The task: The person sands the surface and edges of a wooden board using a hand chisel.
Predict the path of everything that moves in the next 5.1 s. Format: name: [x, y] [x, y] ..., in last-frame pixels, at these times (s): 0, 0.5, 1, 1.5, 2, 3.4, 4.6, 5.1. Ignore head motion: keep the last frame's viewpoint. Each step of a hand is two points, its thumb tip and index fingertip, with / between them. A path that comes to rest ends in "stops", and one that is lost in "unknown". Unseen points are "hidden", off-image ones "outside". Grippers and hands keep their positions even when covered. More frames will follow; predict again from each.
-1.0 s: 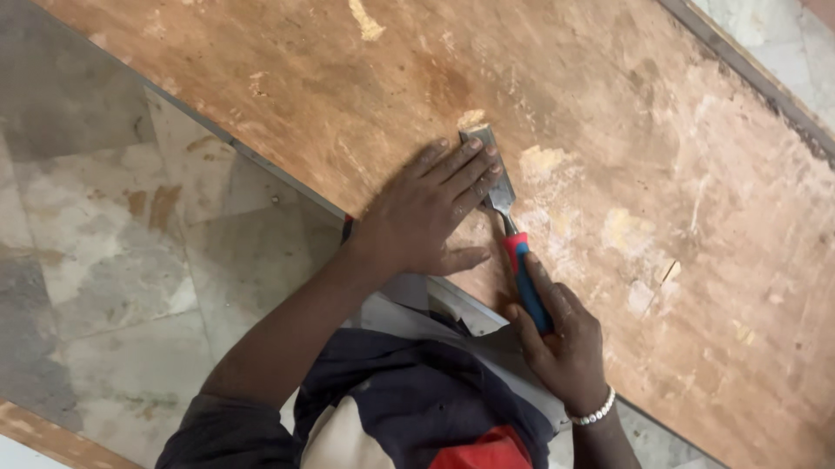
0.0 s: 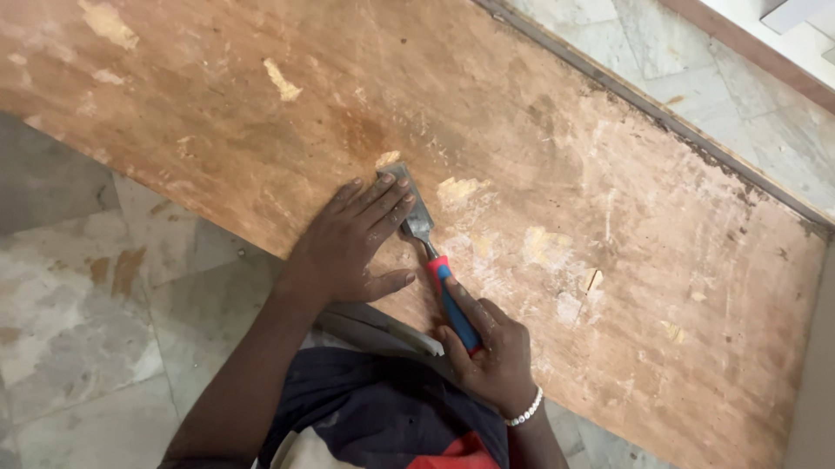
chisel with red and blue handle: [434, 257] [433, 258] [435, 256] [423, 208] [344, 150] [353, 211] [352, 223] [377, 239]
left hand: [413, 277]/[409, 195] [411, 273]/[406, 196] [413, 273]/[410, 196] [409, 235]/[382, 157] [354, 186]/[296, 115] [361, 258]/[301, 175] [359, 265]/[303, 183] [384, 277]/[330, 196]
right hand: [443, 332]/[454, 275] [438, 329]/[451, 279] [445, 328]/[458, 280] [453, 258]/[443, 217] [379, 198]/[361, 156] [391, 260]/[358, 214] [385, 272]/[356, 225] [399, 288]/[372, 240]

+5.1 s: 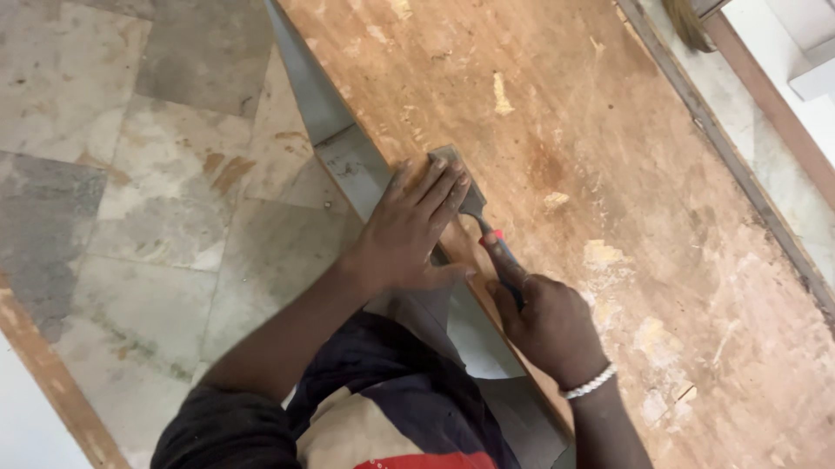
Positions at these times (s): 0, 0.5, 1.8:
chisel with red and blue handle: [488, 231] [480, 224] [509, 240]
left hand: [475, 267]/[461, 171] [464, 260]/[455, 163] [486, 282]/[472, 183]
right hand: [488, 284]/[486, 230] [482, 279]/[478, 225] [525, 289]/[523, 252]

